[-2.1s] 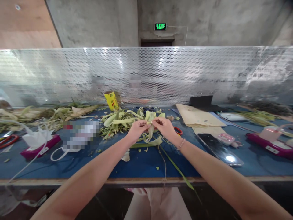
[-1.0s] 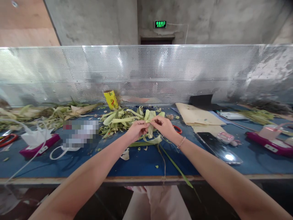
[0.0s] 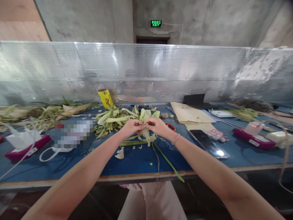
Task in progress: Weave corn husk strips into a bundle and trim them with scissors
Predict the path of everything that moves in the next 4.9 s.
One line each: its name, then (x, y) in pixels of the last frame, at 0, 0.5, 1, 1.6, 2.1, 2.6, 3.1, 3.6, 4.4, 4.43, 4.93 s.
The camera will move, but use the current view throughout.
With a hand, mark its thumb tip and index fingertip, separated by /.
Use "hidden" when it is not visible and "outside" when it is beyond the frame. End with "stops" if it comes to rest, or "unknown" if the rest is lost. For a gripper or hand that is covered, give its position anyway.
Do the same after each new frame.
pale green corn husk strip bundle: (146, 131) (146, 125) (136, 119) (133, 114) (126, 110) (125, 109) (130, 111) stops
scissors with red and yellow handles: (170, 127) (170, 127) (162, 127) (159, 119) (146, 122) (145, 121) stops
left hand: (147, 127)/(144, 129) (145, 126)/(143, 126) (138, 118)/(134, 118) (131, 115)/(129, 116) (125, 112)/(123, 113) (124, 112)/(123, 112) (129, 113)/(128, 113) stops
right hand: (146, 126)/(143, 126) (152, 121)/(148, 118) (160, 129)/(162, 127) (160, 121)/(162, 118) (147, 128)/(149, 121) (146, 128)/(148, 122) (144, 128)/(147, 123) (145, 127)/(147, 124) (145, 127)/(146, 123) stops

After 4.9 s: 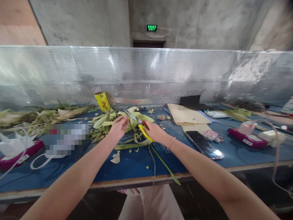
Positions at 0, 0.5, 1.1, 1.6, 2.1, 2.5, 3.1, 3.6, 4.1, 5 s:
pale green corn husk strip bundle: (126, 114) (127, 117) (129, 118) (130, 120) (132, 120) (140, 124) (142, 126) (126, 116) (126, 115) (129, 118)
scissors with red and yellow handles: (140, 123) (153, 117) (160, 110) (164, 118) (157, 115) (152, 117) (149, 119) (147, 121) (144, 126) (144, 126)
left hand: (128, 117)/(126, 117) (128, 117)/(126, 118) (130, 118)/(129, 119) (134, 120)/(131, 122) (136, 122)/(134, 122) (142, 130)/(140, 128) (145, 129)/(144, 127) (126, 116)/(125, 116) (127, 117)/(126, 116) (132, 120)/(129, 120)
right hand: (143, 128)/(144, 127) (150, 115)/(152, 121) (164, 106)/(159, 116) (171, 110)/(169, 117) (149, 118)/(153, 118) (142, 123)/(148, 119) (141, 125)/(148, 121) (145, 125)/(151, 123) (141, 131)/(148, 126) (142, 130)/(147, 126)

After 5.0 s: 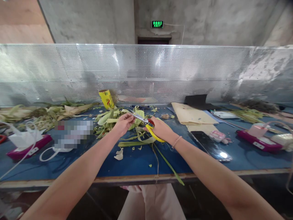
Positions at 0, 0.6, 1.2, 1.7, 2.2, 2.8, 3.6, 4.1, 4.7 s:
pale green corn husk strip bundle: (132, 115) (133, 115) (129, 114) (133, 116) (136, 117) (136, 117) (135, 117) (132, 116) (143, 124)
scissors with red and yellow handles: (147, 124) (148, 124) (153, 120) (150, 127) (151, 125) (151, 125) (152, 126) (164, 123) (173, 129)
left hand: (135, 117)/(132, 117) (136, 117)/(134, 117) (130, 113)/(130, 113) (134, 116)/(133, 116) (137, 118)/(136, 118) (137, 118)/(137, 117) (137, 118)/(137, 117) (132, 116)/(132, 116) (146, 126)/(140, 122)
right hand: (145, 128)/(150, 124) (150, 126)/(152, 126) (150, 123)/(157, 119) (148, 130)/(155, 124) (151, 129)/(155, 122) (152, 127)/(155, 122) (157, 127)/(157, 125) (164, 122)/(167, 120) (146, 127)/(142, 125)

